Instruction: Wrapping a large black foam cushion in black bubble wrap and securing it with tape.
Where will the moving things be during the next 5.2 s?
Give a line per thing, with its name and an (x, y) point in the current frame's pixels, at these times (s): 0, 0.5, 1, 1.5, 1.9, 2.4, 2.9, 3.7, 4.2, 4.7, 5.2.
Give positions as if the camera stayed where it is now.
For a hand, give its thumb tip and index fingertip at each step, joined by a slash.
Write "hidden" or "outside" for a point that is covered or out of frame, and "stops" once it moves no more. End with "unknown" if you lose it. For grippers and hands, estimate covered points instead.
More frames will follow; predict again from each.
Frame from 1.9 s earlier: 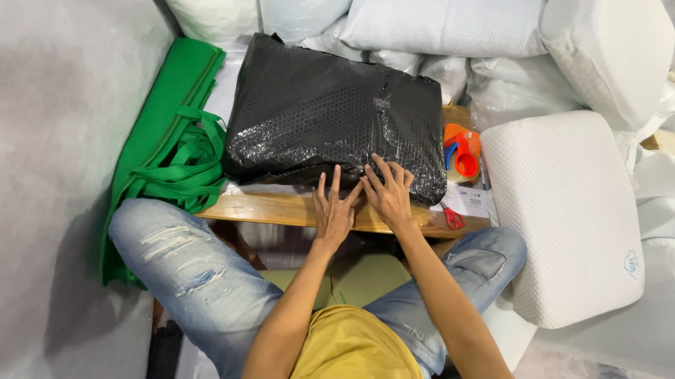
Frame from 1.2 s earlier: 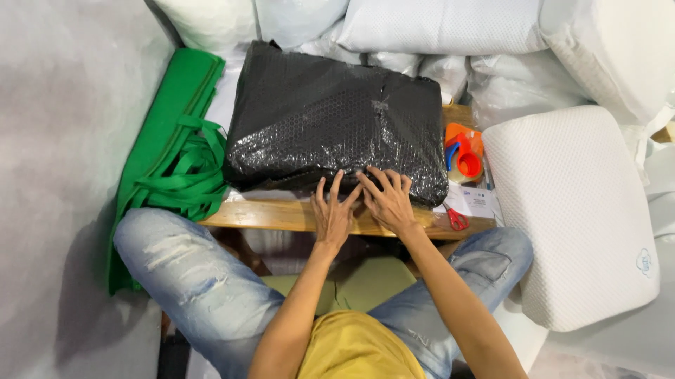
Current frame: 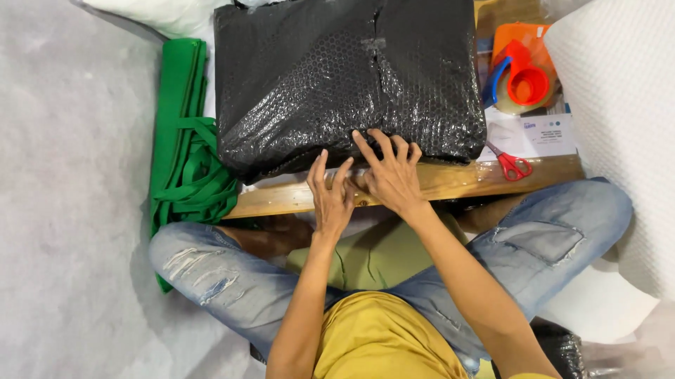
black bubble-wrapped cushion: (348, 79) (353, 82) (362, 82) (363, 85) (362, 87) (334, 85) (332, 84) (341, 87) (337, 84) (331, 77) (340, 81)
piece of clear tape: hidden hidden hidden hidden hidden hidden hidden hidden (525, 95) (529, 80) (528, 74)
left hand: (346, 182)/(354, 159) (342, 179)/(363, 160) (433, 167)/(448, 148) (447, 150)/(444, 149) (441, 171)/(458, 157) (433, 177)/(453, 148) (430, 177)/(453, 148) (427, 181)/(451, 151) (431, 178)/(446, 146) (437, 183)/(443, 143) (434, 179)/(450, 146)
right hand: (376, 169)/(355, 133) (419, 164)/(419, 135) (458, 164)/(468, 159) (460, 157)/(466, 157) (458, 154)/(465, 156) (507, 117)/(532, 89) (487, 122)/(493, 108) (541, 99)/(535, 110) (531, 95)/(530, 96) (535, 84)/(533, 84) (524, 81)/(527, 86)

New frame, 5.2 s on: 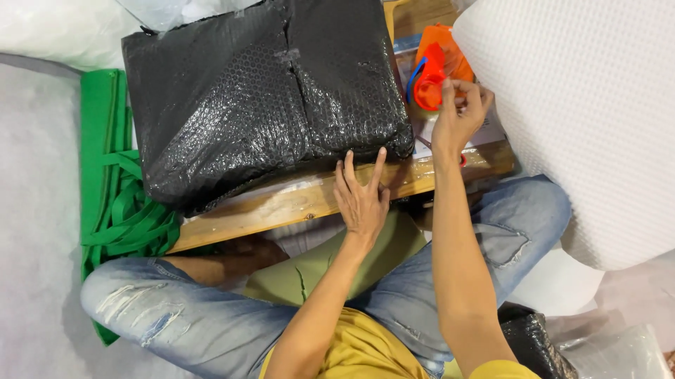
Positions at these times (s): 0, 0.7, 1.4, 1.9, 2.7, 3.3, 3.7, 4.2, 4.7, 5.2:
black bubble-wrapped cushion: (267, 98) (259, 97) (255, 96) (257, 95) (257, 90) (256, 95) (260, 98) (259, 106) (267, 106) (252, 109)
piece of clear tape: (449, 74) (370, 143) (367, 142) (365, 141) (371, 133) (370, 125) hidden hidden hidden hidden
left hand: (380, 185)/(386, 152) (378, 181)/(383, 150) (380, 181)/(383, 151) (380, 182)/(382, 154) (381, 180)/(384, 151) (378, 181)/(385, 149) (376, 179)/(376, 143) (366, 180)/(363, 139) (203, 243)/(160, 226) (199, 214)/(183, 215)
right hand: (447, 80)/(451, 85) (372, 149)/(372, 137) (366, 150)/(367, 140) (361, 147)/(363, 137) (362, 140)/(379, 116) (365, 123)/(379, 118) (409, 102)/(410, 110) (501, 106)/(488, 113) (504, 99)/(490, 107) (341, 167)/(348, 167)

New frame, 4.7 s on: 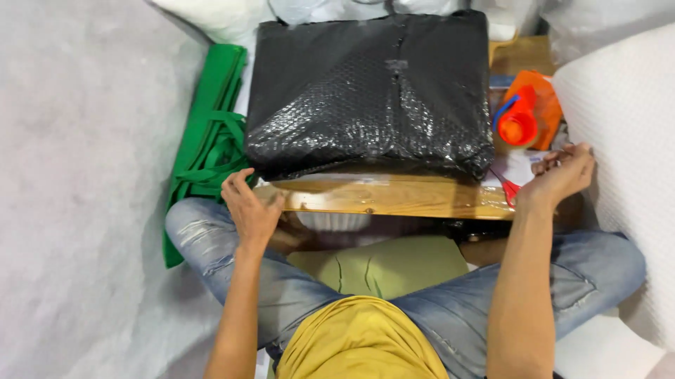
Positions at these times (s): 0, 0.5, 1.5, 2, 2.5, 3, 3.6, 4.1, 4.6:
black bubble-wrapped cushion: (369, 97) (350, 98) (344, 102) (350, 102) (355, 98) (361, 100) (357, 105) (363, 100) (364, 105)
left hand: (277, 196)/(252, 170) (272, 176)/(260, 172) (281, 192)/(253, 186) (275, 177)/(271, 172) (276, 174)/(268, 171) (278, 181)/(284, 169) (280, 187)/(287, 169) (282, 187)/(290, 168) (286, 190)/(292, 168)
right hand: (589, 146)/(572, 150) (418, 165)/(427, 165) (287, 176)/(288, 172) (286, 169)/(288, 164) (282, 167)/(283, 166) (296, 151)/(296, 146) (546, 137)/(539, 144) (555, 129)/(554, 127) (555, 128)/(553, 128)

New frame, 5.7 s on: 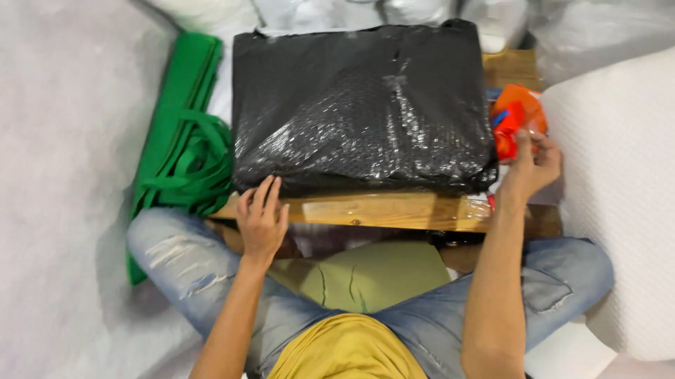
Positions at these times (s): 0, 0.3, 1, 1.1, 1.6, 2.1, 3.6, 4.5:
black bubble-wrapped cushion: (362, 111) (343, 117) (331, 127) (329, 125) (321, 128) (330, 126) (334, 117) (331, 119)
piece of clear tape: (524, 131) (449, 158) (283, 185) (283, 186) (283, 186) (285, 183) (282, 175) (279, 178)
left hand: (282, 200)/(280, 180) (269, 193)/(272, 182) (270, 191)/(268, 186) (269, 191)/(266, 185) (267, 189)/(266, 186) (268, 191)/(266, 187) (272, 183)/(271, 177) (275, 181)/(269, 178)
right hand: (523, 128)/(533, 132) (454, 152)/(465, 150) (290, 187)/(293, 179) (291, 187)/(293, 179) (292, 188)/(295, 180) (293, 182)/(298, 173) stops

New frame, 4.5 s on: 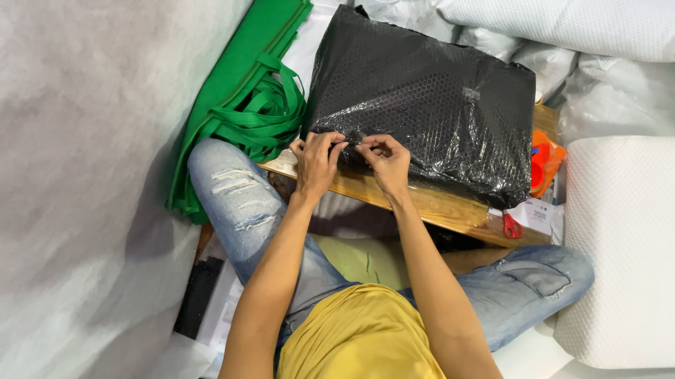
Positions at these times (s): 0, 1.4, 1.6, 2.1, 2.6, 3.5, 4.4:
black bubble-wrapped cushion: (422, 105) (428, 107) (427, 106) (428, 108) (421, 104) (437, 138) (449, 135)
left hand: (347, 144)/(343, 139) (349, 143)/(345, 139) (349, 143)/(344, 139) (348, 144)/(349, 140) (352, 153)/(359, 132) (332, 95)/(309, 84) (375, 64)/(344, 84)
right hand: (358, 150)/(364, 141) (359, 149)/(377, 132) (361, 142)/(374, 136) (361, 136)/(375, 139) (405, 142)/(407, 147) (543, 171)/(558, 168) (543, 130)/(543, 151)

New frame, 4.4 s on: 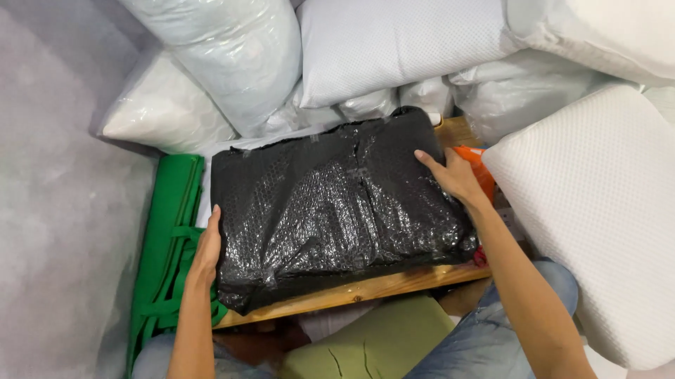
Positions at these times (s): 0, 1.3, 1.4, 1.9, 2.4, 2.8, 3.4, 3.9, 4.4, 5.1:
black bubble-wrapped cushion: (335, 205) (318, 223) (316, 224) (319, 220) (319, 220) (319, 220) (319, 220) (319, 220) (319, 220) (329, 224)
left hand: (220, 202)/(219, 218) (206, 243)/(192, 227) (209, 242)/(196, 230) (294, 260)/(282, 231) (313, 225)/(305, 198) (229, 207)/(207, 192) (260, 166)/(248, 157) (221, 213)/(209, 196) (229, 258)/(217, 236) (204, 285)/(202, 283)
right hand: (412, 153)/(437, 157) (418, 203)/(430, 177) (413, 207)/(428, 182) (340, 257)/(342, 221) (333, 217)/(329, 192) (399, 179)/(413, 158) (368, 158)/(375, 140) (389, 194)/(396, 171) (417, 238)/(428, 208) (437, 263)/(460, 239)

